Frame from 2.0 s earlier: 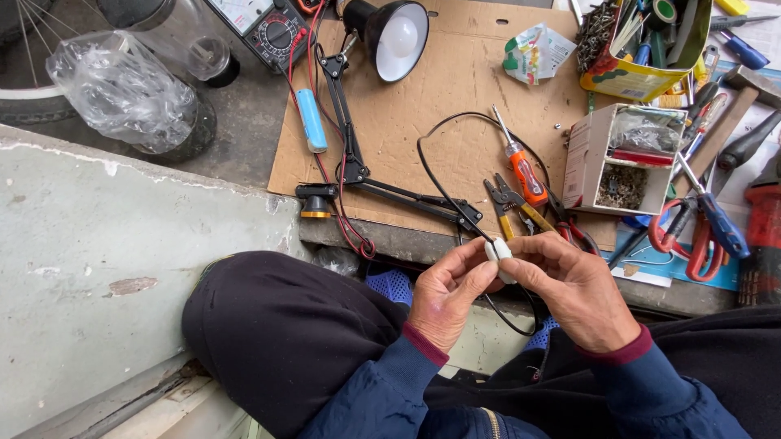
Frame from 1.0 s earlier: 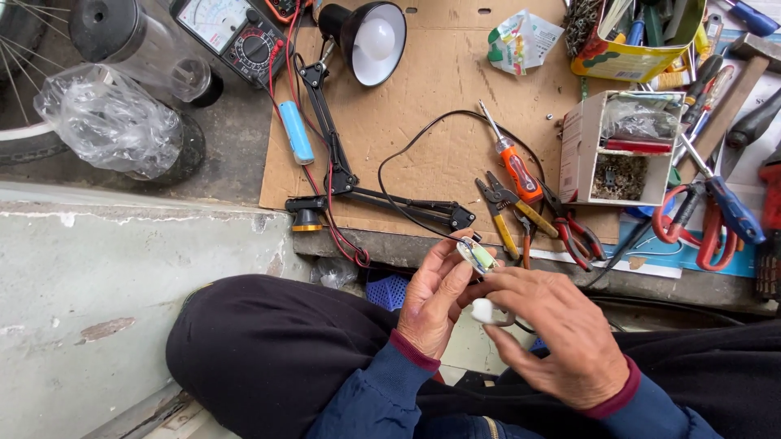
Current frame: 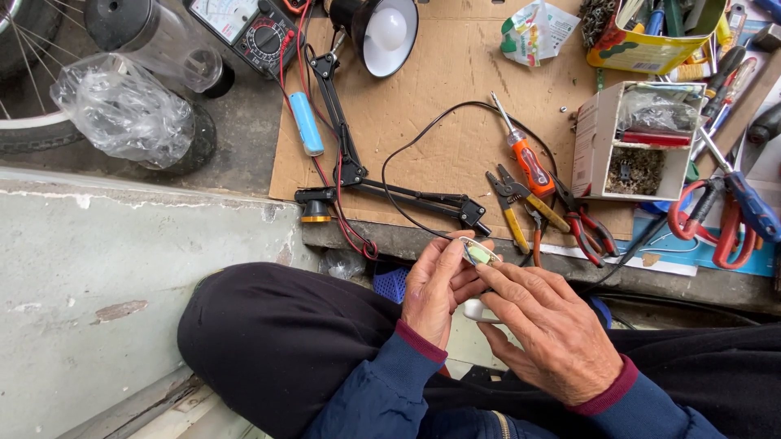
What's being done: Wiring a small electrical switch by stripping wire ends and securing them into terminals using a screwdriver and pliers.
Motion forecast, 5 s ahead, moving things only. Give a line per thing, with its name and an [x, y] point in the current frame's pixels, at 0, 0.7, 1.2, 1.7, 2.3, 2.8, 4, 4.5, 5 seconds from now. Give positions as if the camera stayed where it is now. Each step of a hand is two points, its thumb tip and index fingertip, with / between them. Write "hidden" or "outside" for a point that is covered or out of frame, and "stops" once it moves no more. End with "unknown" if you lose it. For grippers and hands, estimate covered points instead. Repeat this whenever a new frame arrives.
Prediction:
white inline switch with green insert on black cord: [478, 252] [477, 255] [475, 254] [473, 255] [473, 255] [473, 254] [470, 232] stops
left hand: [455, 248]/[468, 238] [460, 256]/[467, 237] [459, 259]/[464, 237] [453, 258]/[468, 239] [458, 259]/[467, 239] [457, 255]/[466, 238] [455, 225]/[467, 215] [442, 218]/[459, 217] [452, 225]/[465, 217]
right hand: [487, 325]/[481, 289] [485, 327]/[482, 299] [482, 326]/[480, 298] [481, 324]/[479, 295] [479, 328]/[478, 297] [477, 327]/[478, 300] [491, 287]/[480, 271] [491, 294]/[479, 272] [492, 286]/[484, 271]

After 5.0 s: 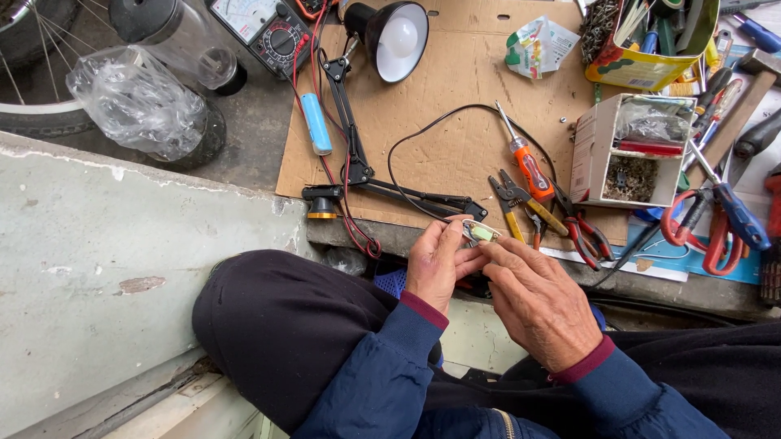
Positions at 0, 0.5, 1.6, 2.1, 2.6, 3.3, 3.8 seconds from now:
white inline switch with green insert on black cord: [481, 232] [482, 234] [496, 234] [498, 236] [498, 234] [488, 234] [482, 236]
left hand: [458, 226]/[469, 220] [459, 230]/[468, 223] [475, 245]/[483, 235] [475, 243]/[485, 234] [475, 242]/[484, 231] [473, 247]/[471, 227] [471, 248]/[468, 222]
right hand: [495, 285]/[489, 270] [496, 284]/[490, 267] [492, 272]/[488, 239] [503, 276]/[486, 245] [500, 274]/[485, 241] [504, 291]/[495, 281] [508, 299]/[497, 290]

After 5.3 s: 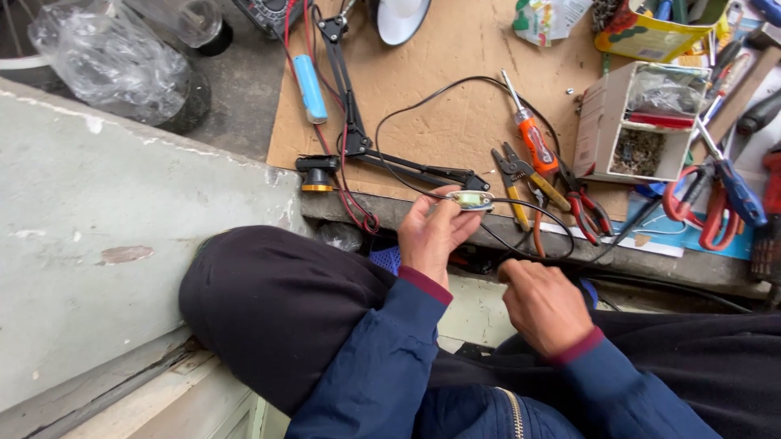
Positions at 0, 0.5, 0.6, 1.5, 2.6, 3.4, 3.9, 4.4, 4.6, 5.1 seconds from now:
white inline switch with green insert on black cord: [470, 200] [459, 192] [459, 192] [459, 205] [461, 204] [459, 205] [457, 207] [460, 206] [457, 203] [466, 217]
left hand: [458, 205]/[456, 189] [446, 196]/[442, 181] [446, 197]/[442, 182] [447, 209]/[444, 196] [447, 211]/[446, 195] [446, 211]/[444, 195] [443, 213]/[442, 197] [445, 211]/[445, 197] [445, 210]/[444, 195] [450, 227]/[453, 211]
right hand: [514, 284]/[507, 282] [467, 295]/[470, 288] [468, 283]/[469, 287] [479, 264]/[482, 273] [497, 264]/[501, 268] [452, 275]/[450, 278] [438, 273]/[440, 281] [435, 332]/[434, 336] [442, 365]/[442, 367] unknown

